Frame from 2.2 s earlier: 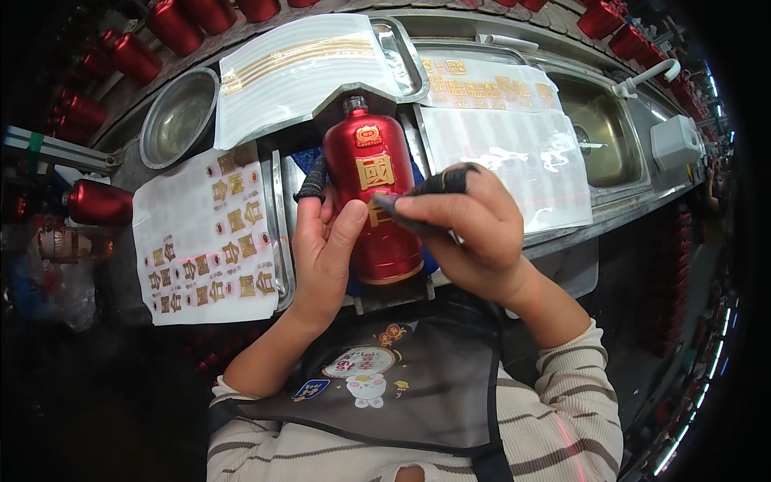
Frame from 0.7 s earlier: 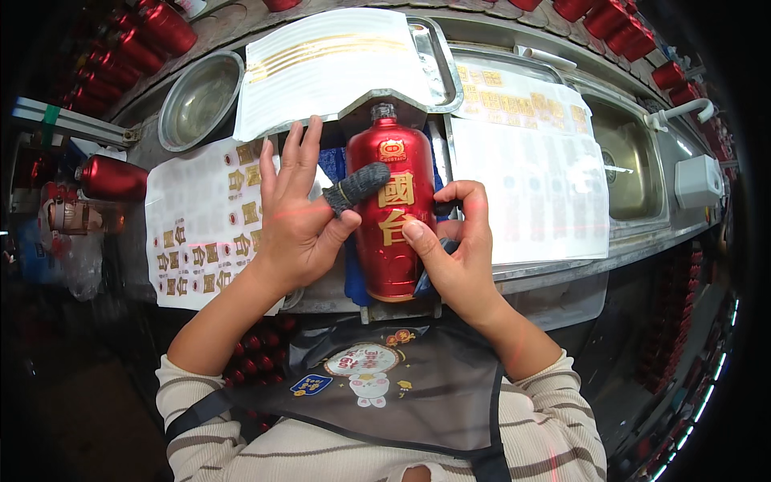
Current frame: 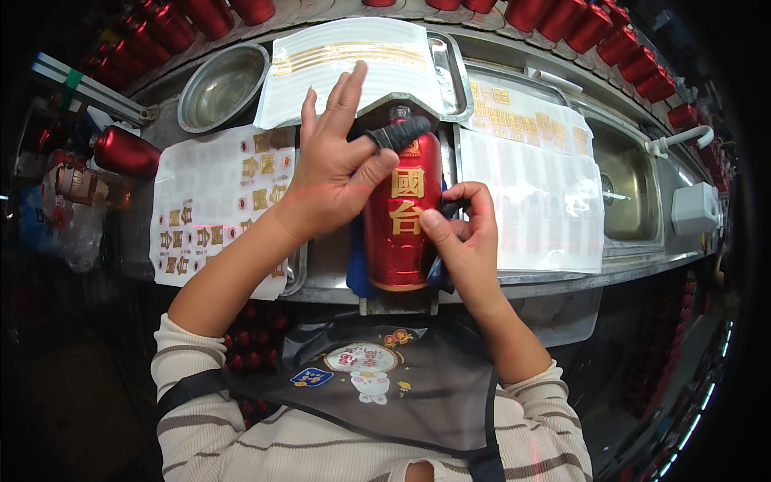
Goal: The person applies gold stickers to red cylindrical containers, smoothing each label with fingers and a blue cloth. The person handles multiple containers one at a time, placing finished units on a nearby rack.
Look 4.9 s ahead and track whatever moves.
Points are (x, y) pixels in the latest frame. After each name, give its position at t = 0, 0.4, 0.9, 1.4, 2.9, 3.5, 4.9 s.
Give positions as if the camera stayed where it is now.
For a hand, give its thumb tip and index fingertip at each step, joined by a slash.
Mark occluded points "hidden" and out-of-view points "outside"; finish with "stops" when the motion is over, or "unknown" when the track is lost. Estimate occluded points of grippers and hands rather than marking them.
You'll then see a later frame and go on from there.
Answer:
blue scraper card: (443, 247) (476, 176) (447, 235) (461, 236) (487, 290) (530, 265) (596, 320)
left hand: (402, 165)/(373, 164) (407, 267)/(409, 247) (390, 206)/(384, 184) (406, 212)/(391, 189) (340, 213)/(335, 177) (323, 209)/(324, 179) (284, 193)/(287, 166)
right hand: (425, 212)/(445, 197) (469, 180)/(490, 143) (440, 230)/(456, 208) (459, 220)/(475, 207) (475, 252)/(489, 244) (539, 216)/(541, 218) (617, 289)/(624, 291)

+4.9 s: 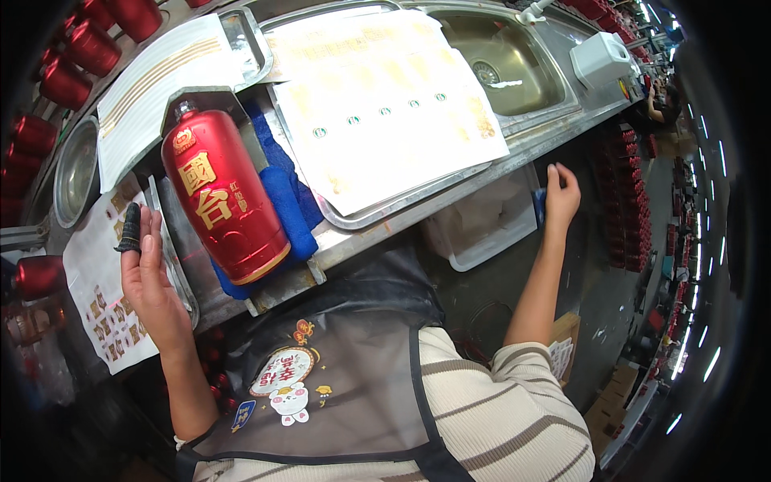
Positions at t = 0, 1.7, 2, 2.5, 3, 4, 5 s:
blue scraper card: (540, 205) (537, 91) (556, 68) (408, 229) (357, 237) (347, 238) (337, 260)
gold decal strip with green emblem: hidden (501, 72) (479, 49) (246, 229) (251, 232) (258, 233) (259, 236)
left hand: (142, 241)/(140, 214) (117, 250)/(114, 224) (153, 176)/(167, 136) (211, 255)/(202, 234) (206, 248)/(196, 245) (215, 241)/(206, 239) (238, 248)/(198, 191)
right hand: (547, 166)/(557, 164) (516, 70)/(520, 71) (493, 34)/(499, 32) (307, 192)/(320, 174) (290, 200)/(298, 199) (284, 203)/(295, 203) (272, 224)/(282, 168)

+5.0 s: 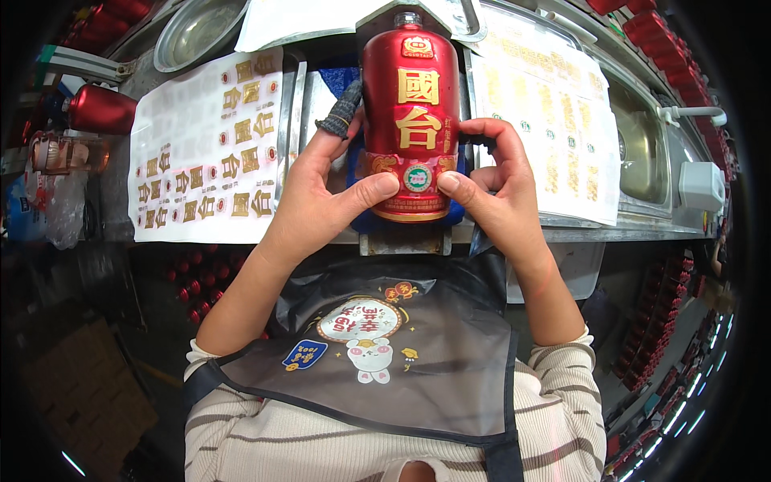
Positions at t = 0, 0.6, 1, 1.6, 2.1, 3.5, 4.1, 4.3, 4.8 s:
blue scraper card: (481, 241) (468, 247) (472, 247) (461, 242) (474, 244) (481, 254) (489, 251) (488, 254) (487, 258)
left hand: (398, 180)/(365, 102) (418, 179)/(379, 108) (422, 178)/(383, 113) (389, 165)/(366, 105) (408, 172)/(378, 107) (400, 195)/(363, 119) (367, 181)/(358, 125) (378, 189)/(365, 127) (389, 194)/(370, 126)
right hand: (440, 176)/(465, 131) (424, 183)/(463, 131) (430, 179)/(463, 129) (427, 169)/(459, 130) (429, 175)/(463, 129) (437, 192)/(457, 127) (452, 186)/(462, 122) (448, 189)/(462, 122) (441, 204)/(460, 124)

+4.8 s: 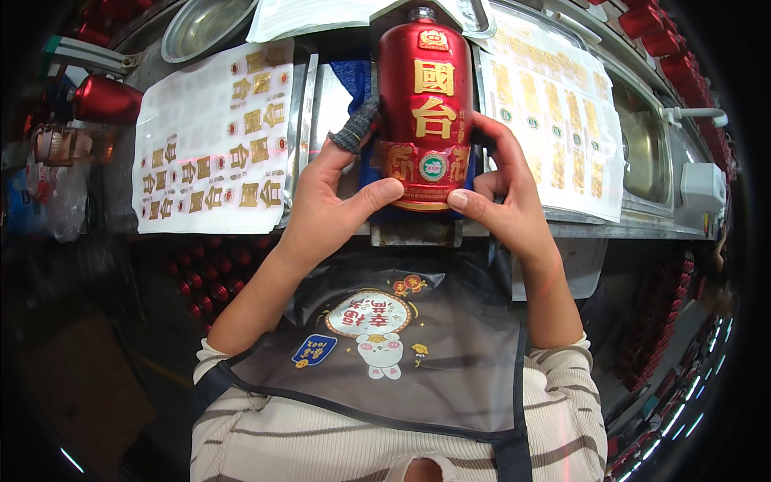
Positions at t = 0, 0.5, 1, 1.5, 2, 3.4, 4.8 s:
blue scraper card: (496, 251) (496, 252) (487, 250) (491, 236) (493, 233) (485, 190) (442, 283)
gold decal strip with green emblem: (431, 166) (423, 168) (424, 167) (425, 168) (426, 167) (429, 163) (443, 143)
left hand: (401, 185)/(381, 118) (401, 189)/(374, 117) (409, 177)/(379, 108) (444, 151)/(408, 115) (440, 159)/(401, 111) (415, 215)/(401, 192) (432, 208)/(381, 92)
right hand: (452, 196)/(470, 118) (456, 188)/(465, 119) (448, 184)/(465, 120) (455, 157)/(465, 116) (461, 156)/(466, 117) (476, 203)/(492, 188) (442, 268)/(408, 222)

